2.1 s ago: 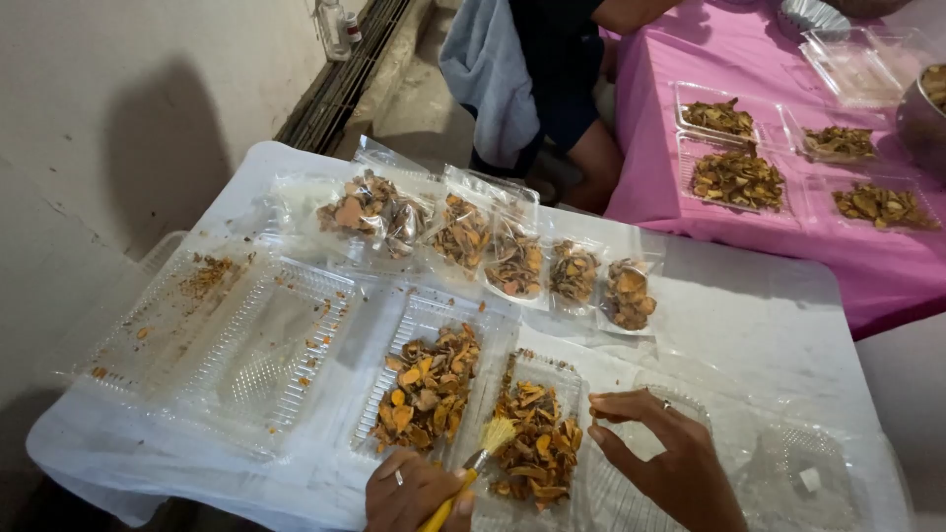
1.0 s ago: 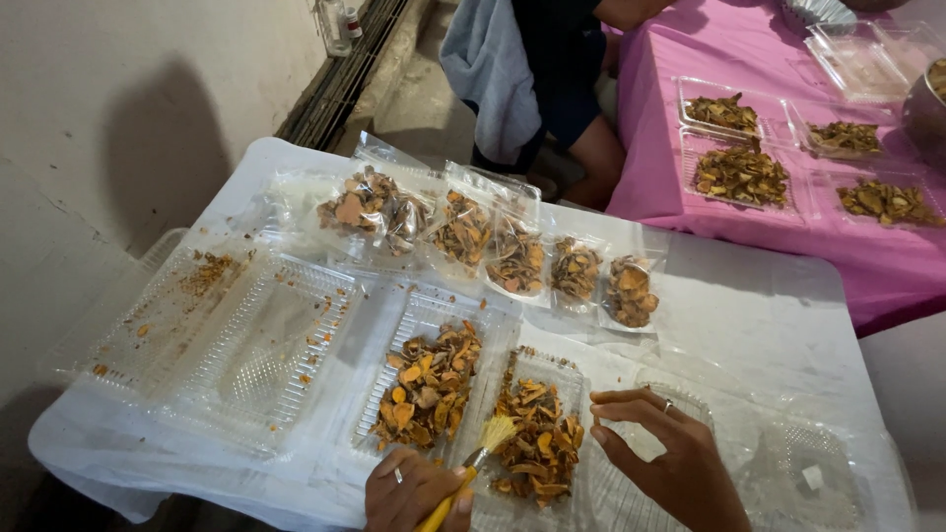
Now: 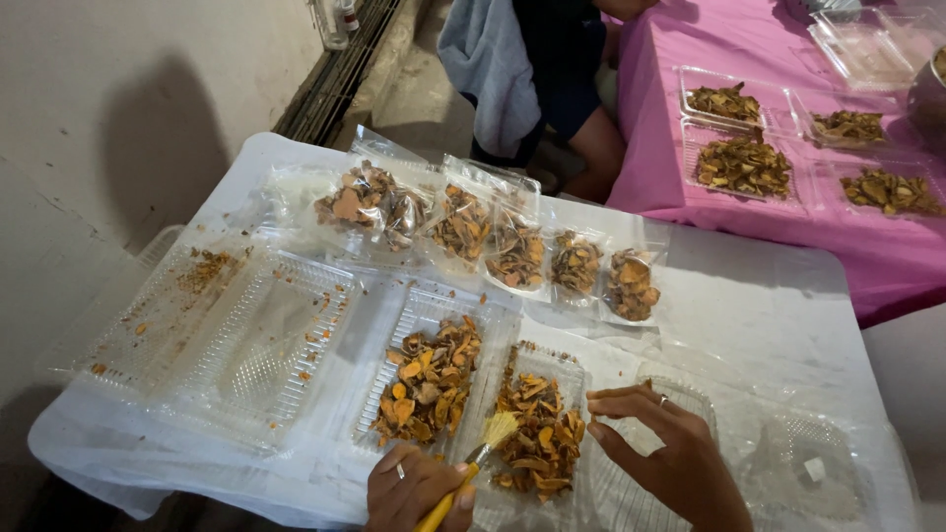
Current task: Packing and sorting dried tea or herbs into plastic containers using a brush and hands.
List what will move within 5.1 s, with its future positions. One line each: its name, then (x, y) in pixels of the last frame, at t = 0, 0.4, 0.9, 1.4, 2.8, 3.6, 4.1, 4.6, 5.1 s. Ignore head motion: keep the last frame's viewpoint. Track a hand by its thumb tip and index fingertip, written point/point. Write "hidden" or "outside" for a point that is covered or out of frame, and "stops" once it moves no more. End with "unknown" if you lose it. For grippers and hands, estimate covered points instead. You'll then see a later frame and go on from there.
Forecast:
yellow-handled brush: (461, 482) (464, 469) (461, 438) (431, 443) (436, 449) (463, 452) (458, 466) (462, 466) (440, 469)
dried orange herb slice: hidden (585, 440) (571, 427) (675, 450) stops
dried orange herb slice: hidden hidden hidden hidden hidden (550, 400) (549, 381) (613, 385) hidden
left hand: (468, 480)/(465, 470) (457, 474)/(473, 468) (470, 446)/(477, 440) (442, 444)/(440, 427) (445, 449)/(445, 432) (468, 456)/(472, 440) (469, 467)/(468, 450) (475, 469)/(471, 451) (450, 470)/(450, 451)
right hand: (595, 432)/(593, 412) (592, 465)/(587, 440) (583, 449)/(577, 431) (678, 428)/(683, 409) (540, 404)/(520, 387) (550, 411)/(542, 380) (558, 404)/(554, 371) (620, 409)/(610, 379) (587, 417)/(572, 395)

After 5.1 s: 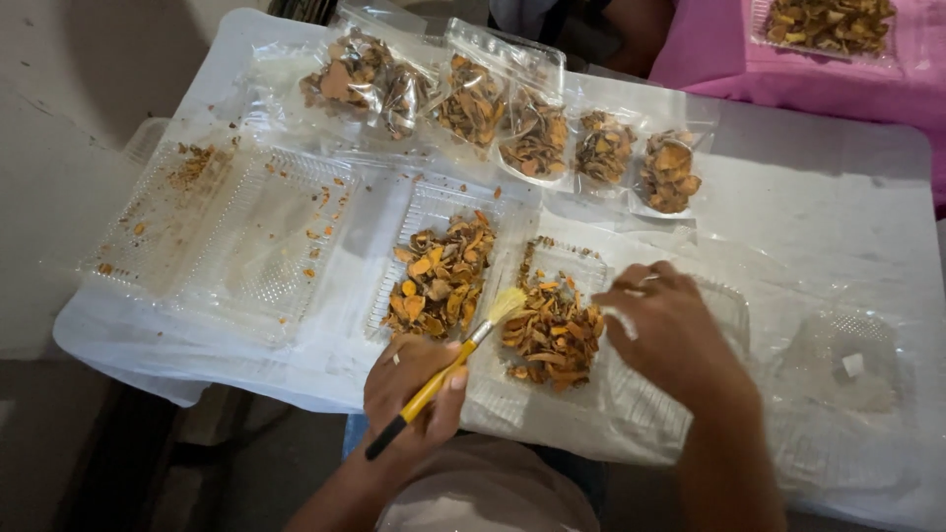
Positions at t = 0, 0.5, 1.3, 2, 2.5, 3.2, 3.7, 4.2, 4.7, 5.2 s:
yellow-handled brush: (449, 371) (456, 373) (474, 383) (456, 376) (459, 384) (460, 382) (458, 378) (453, 379) (459, 362) (397, 330)
thin dried herb strip: hidden hidden (583, 288) (672, 313) hidden hidden hidden hidden hidden hidden
left hand: (460, 372)/(460, 355) (465, 378)/(463, 358) (482, 391)/(487, 379) (461, 380)/(464, 367) (461, 397)/(461, 371) (456, 397)/(464, 377) (455, 394)/(454, 370) (448, 389)/(451, 367) (452, 364)/(471, 343) (376, 320)/(406, 324)
right hand: (609, 322)/(594, 300) (582, 334)/(583, 339) (573, 311)/(567, 259) (703, 294)/(701, 282) (643, 315)/(679, 353) (628, 315)/(631, 303) (557, 335)/(552, 330) (560, 331)/(550, 325) (574, 321)/(569, 322) (596, 325)/(580, 322)

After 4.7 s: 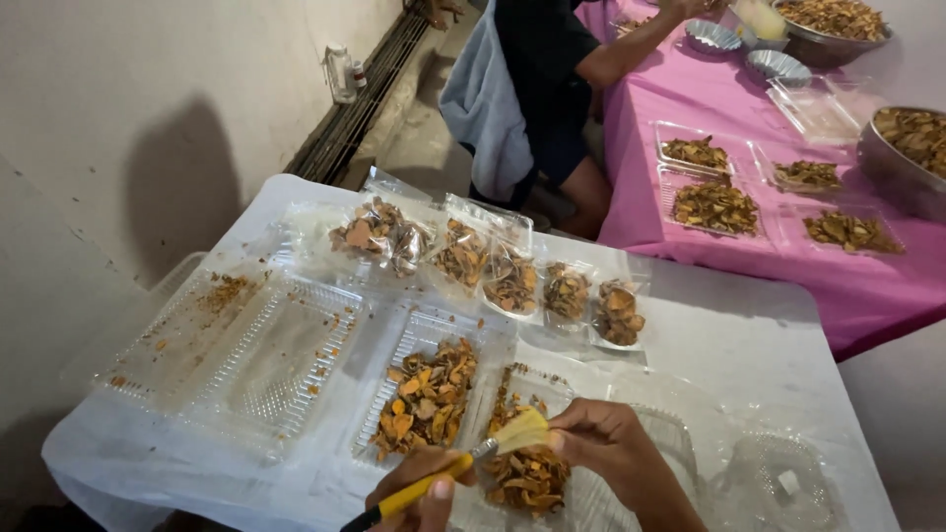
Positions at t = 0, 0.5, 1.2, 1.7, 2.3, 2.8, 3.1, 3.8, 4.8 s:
yellow-handled brush: (449, 473) (397, 440) (433, 447) (437, 461) (422, 464) (419, 466) (460, 467) (460, 470) (428, 473)
dried orange herb slice: hidden hidden hidden hidden hidden (559, 448) (558, 438) (552, 417) hidden
left hand: (444, 474)/(460, 455) (379, 430)/(404, 435) (427, 451)/(445, 447) (440, 458)/(447, 447) (426, 458)/(433, 450) (424, 460)/(431, 450) (461, 471)/(470, 457) (460, 467)/(470, 459) (435, 472)/(438, 453)
right hand: (549, 437)/(545, 439) (568, 440)/(555, 438) (550, 442)/(543, 441) (668, 435)/(668, 433) (522, 469)/(526, 434) (538, 447)/(533, 444) (543, 451)/(537, 439) (554, 425)/(549, 431) (602, 415)/(608, 428)

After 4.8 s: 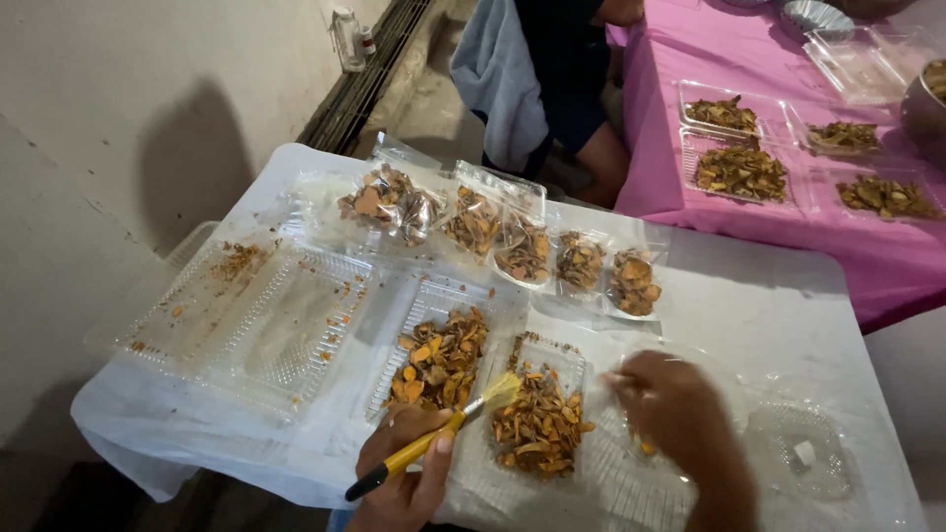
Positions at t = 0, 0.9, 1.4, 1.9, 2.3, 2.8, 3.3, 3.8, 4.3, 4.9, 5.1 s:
yellow-handled brush: (438, 436) (440, 439) (462, 439) (468, 398) (496, 408) (451, 407) (445, 412) (457, 437) (479, 436) (476, 443) (464, 448)
long dried herb strip: hidden hidden (572, 392) (580, 369) (588, 370) (658, 381) hidden hidden hidden hidden hidden
dried orange herb slice: hidden hidden hidden hidden hidden hidden hidden (561, 397) (563, 386) (567, 383) (560, 373)
left hand: (444, 436)/(447, 418) (448, 439)/(448, 421) (464, 441)/(473, 420) (482, 397)/(479, 388) (511, 409)/(507, 400) (463, 410)/(443, 392) (450, 411)/(455, 399) (462, 446)/(474, 433) (487, 444)/(488, 433) (484, 449)/(483, 430) (474, 455)/(472, 434)
right hand: (614, 384)/(620, 396) (533, 402)/(533, 399) (556, 407)/(545, 374) (577, 383)/(580, 347) (581, 380)/(584, 334) (658, 388)/(657, 375) (544, 425)/(535, 420) (548, 406)/(539, 394) (561, 396)/(545, 379) (562, 399)/(552, 375) (563, 393)/(556, 370)

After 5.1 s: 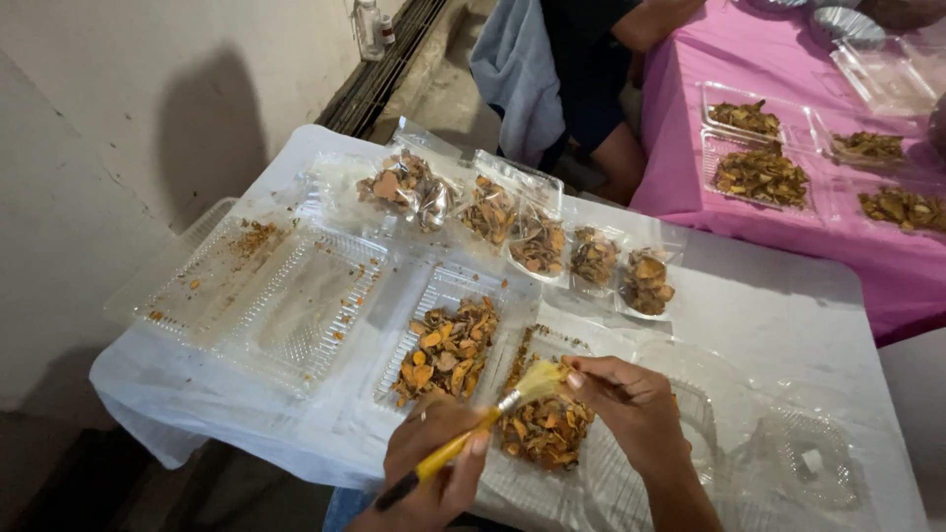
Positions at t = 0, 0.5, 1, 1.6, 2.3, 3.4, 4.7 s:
yellow-handled brush: (475, 432) (461, 418) (455, 416) (460, 417) (487, 411) (455, 407) (481, 416)
left hand: (483, 439)/(483, 419) (468, 416)/(468, 405) (461, 415)/(462, 401) (467, 419)/(468, 403) (490, 419)/(491, 410) (467, 407)/(466, 391) (494, 417)/(493, 407)
right hand: (571, 386)/(566, 364) (698, 400)/(683, 388) (543, 425)/(561, 381) (548, 411)/(540, 390) (574, 414)/(568, 408) (644, 390)/(645, 371) (571, 398)/(572, 395)

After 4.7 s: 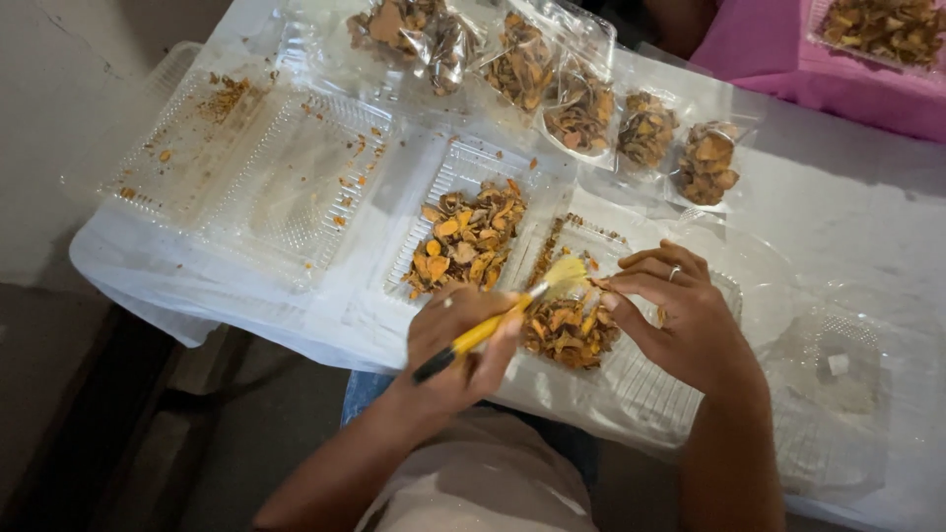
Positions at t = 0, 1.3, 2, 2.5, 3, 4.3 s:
yellow-handled brush: (501, 319) (460, 316) (505, 328) (495, 300) (486, 303) (495, 337)
dried orange herb slice: hidden hidden (602, 279) (605, 273) (722, 279) hidden
left hand: (517, 321)/(515, 309) (475, 307)/(475, 297) (522, 338)/(518, 320) (500, 298)/(499, 288) (497, 306)/(495, 287) (510, 342)/(508, 324)
right hand: (603, 298)/(605, 295) (545, 314)/(551, 310) (596, 293)/(603, 257) (612, 283)/(623, 250) (729, 286)/(730, 274) (604, 284)/(599, 258)

